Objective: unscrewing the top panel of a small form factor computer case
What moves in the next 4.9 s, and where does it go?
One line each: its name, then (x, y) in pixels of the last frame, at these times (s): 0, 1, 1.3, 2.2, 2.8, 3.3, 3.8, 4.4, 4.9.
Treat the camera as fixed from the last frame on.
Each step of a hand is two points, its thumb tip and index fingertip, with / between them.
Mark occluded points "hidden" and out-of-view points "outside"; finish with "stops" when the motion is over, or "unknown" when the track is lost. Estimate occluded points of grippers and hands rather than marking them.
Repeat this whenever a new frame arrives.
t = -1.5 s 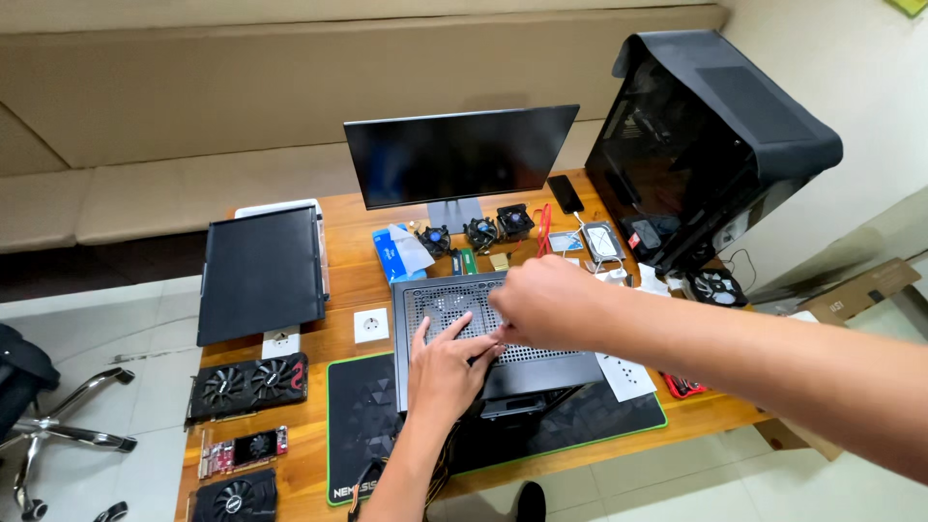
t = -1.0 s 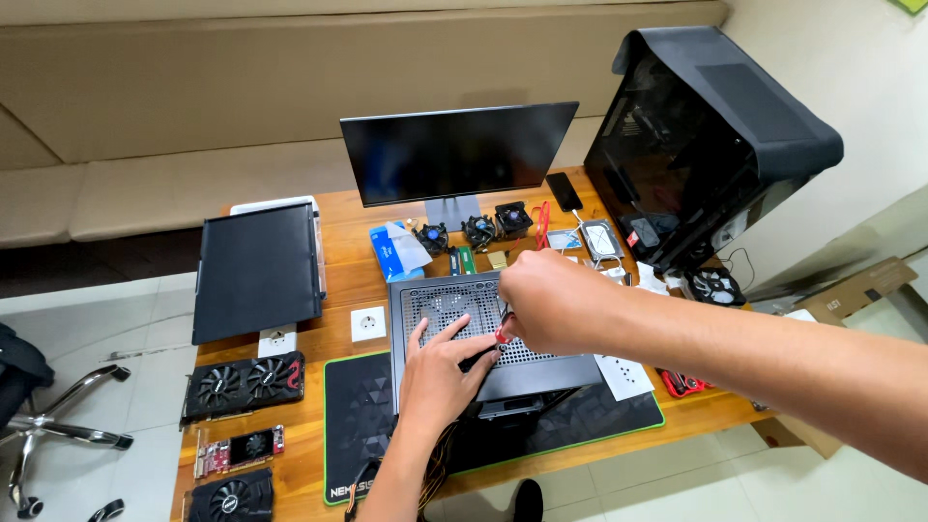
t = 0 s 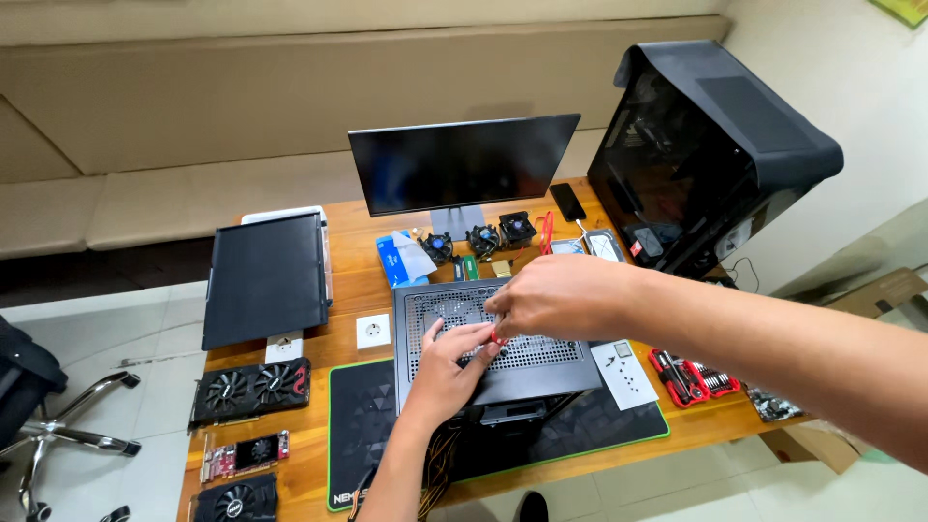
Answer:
right hand: (523, 320)/(506, 330) (513, 328)/(493, 329) (507, 318)/(517, 315) (524, 332)/(515, 327) (522, 331)/(518, 322) (505, 322)/(512, 312) (497, 328)/(493, 315) (519, 330)/(498, 336) (531, 319)/(500, 317)

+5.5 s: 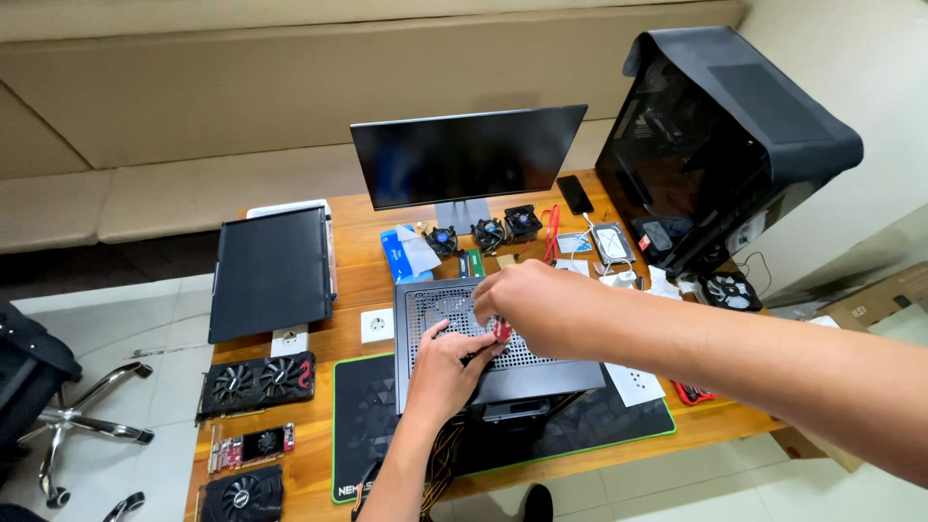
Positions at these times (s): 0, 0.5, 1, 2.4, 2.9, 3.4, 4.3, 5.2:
red and black screwdriver with white cap: (502, 328) (502, 327) (507, 328) (504, 324) (501, 336) (501, 328) (450, 323) (435, 329)
left hand: (499, 351)/(500, 337) (500, 352)/(501, 338) (500, 349)/(500, 339) (484, 331)/(496, 317) (413, 319)/(419, 295) (414, 319)/(420, 297) (396, 354)/(411, 337) (406, 364)/(420, 345)
right hand: (517, 329)/(491, 324) (525, 327)/(497, 323) (529, 321)/(512, 319) (508, 317)/(497, 309) (479, 323)/(500, 302) (497, 341)/(494, 312) (456, 324)/(445, 312) (441, 325)/(433, 318)

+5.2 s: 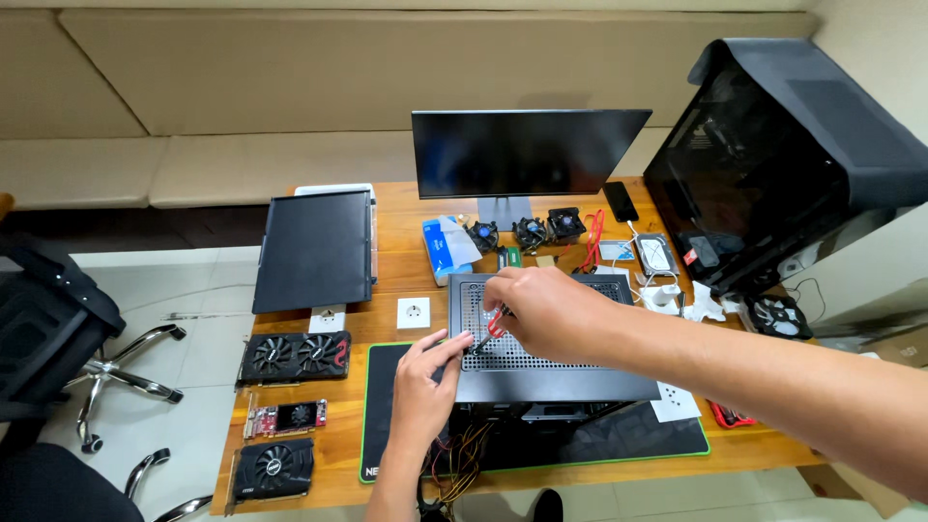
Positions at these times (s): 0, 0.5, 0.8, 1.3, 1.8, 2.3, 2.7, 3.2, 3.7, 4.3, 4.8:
red and black screwdriver with white cap: (496, 323) (490, 325) (487, 325) (477, 326) (474, 336) (479, 324) (486, 325) (486, 326) (478, 333) stops
left hand: (459, 355)/(475, 337) (459, 354)/(473, 337) (460, 352)/(473, 336) (460, 354)/(469, 341) (463, 353)/(475, 339) (479, 355)/(479, 344) (475, 353)/(480, 338) (482, 351)/(476, 340) (479, 348)/(478, 340) (474, 346)/(477, 337) (467, 343)/(471, 330)
right hand: (503, 320)/(494, 312) (480, 334)/(504, 330) (479, 337)/(482, 330) (464, 336)/(482, 318) (516, 327)/(491, 339) (468, 323)/(497, 313) (529, 300)/(495, 319) (487, 315)/(500, 306) (502, 309)/(477, 333) (507, 325)/(483, 327) (480, 335)/(512, 318)

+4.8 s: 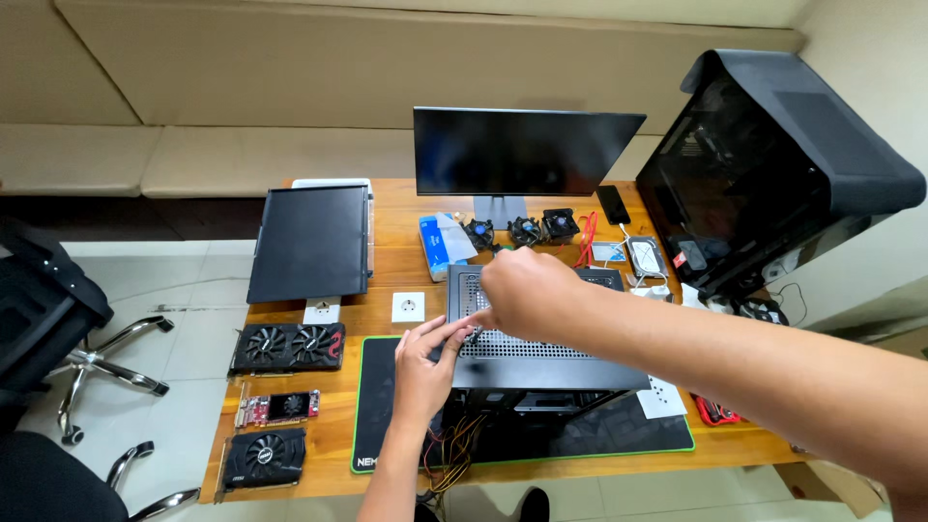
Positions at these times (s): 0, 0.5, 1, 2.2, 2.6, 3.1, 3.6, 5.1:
right hand: (480, 321)/(511, 306) (491, 322)/(495, 318) (493, 321)/(503, 309) (493, 318)/(469, 333) (481, 309)/(495, 303) (473, 335)/(468, 301) (505, 320)/(464, 309) (480, 313)/(468, 299)

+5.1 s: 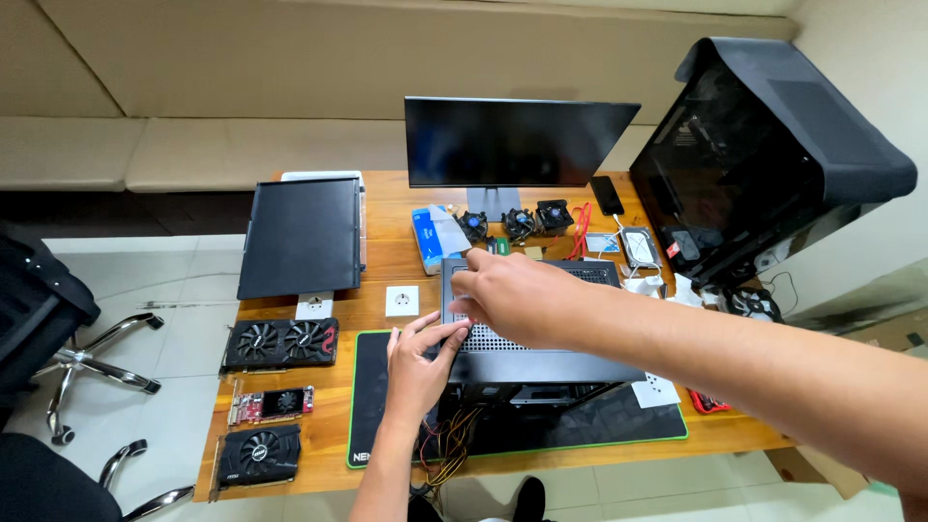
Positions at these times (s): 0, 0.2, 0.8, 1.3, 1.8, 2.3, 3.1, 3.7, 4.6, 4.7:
red and black screwdriver with white cap: (473, 316) (479, 312) (474, 308) (488, 306) (612, 351) (660, 376) (624, 290) (538, 248) (461, 227) hidden
left hand: (466, 330)/(468, 323) (466, 332)/(470, 323) (467, 332)/(464, 326) (466, 335)/(470, 329) (465, 339)/(470, 331) (463, 343)/(467, 332) (440, 348)/(442, 338) (453, 287)/(441, 262) (456, 271)/(462, 263) (457, 260)/(459, 252)
right hand: (476, 308)/(463, 293) (502, 319)/(455, 296) (466, 323)/(457, 286) (501, 311)/(485, 287) (627, 368)/(632, 354) (676, 380)/(680, 373) (637, 293)/(642, 289) (539, 249)/(543, 243) (458, 235)/(456, 218) (450, 223)/(445, 224)

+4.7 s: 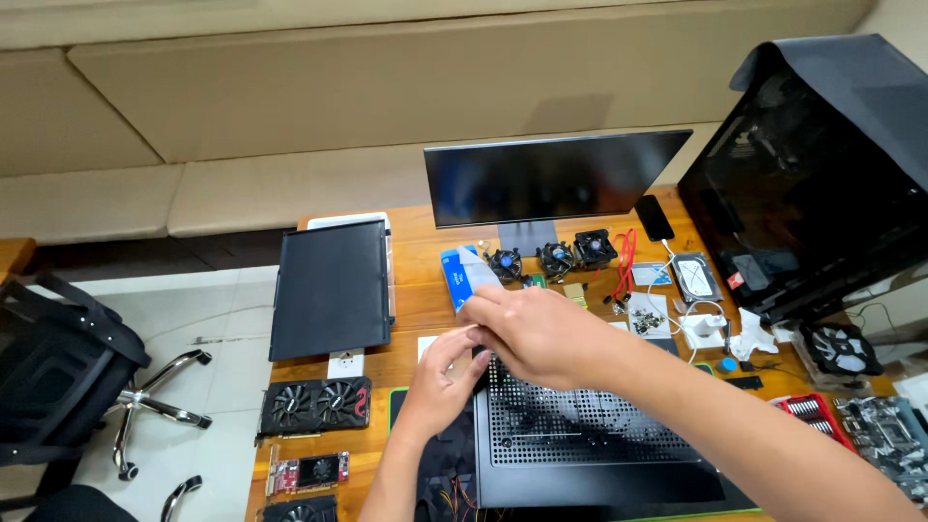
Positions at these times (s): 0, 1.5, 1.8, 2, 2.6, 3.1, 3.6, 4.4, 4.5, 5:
left hand: (487, 354)/(490, 337) (505, 329)/(505, 337) (501, 332)/(511, 337) (497, 338)/(498, 309) (510, 344)/(502, 353) (506, 345)/(518, 337) (516, 337)/(493, 308) (513, 342)/(497, 317) (512, 337)/(493, 320) (494, 349)/(505, 349)
right hand: (476, 333)/(471, 329) (492, 330)/(472, 306) (493, 325)/(495, 289) (492, 327)/(490, 301) (505, 352)/(492, 317) (530, 333)/(497, 327) (492, 345)/(493, 300) (493, 348)/(489, 306) (484, 335)/(488, 296) (514, 340)/(491, 330)

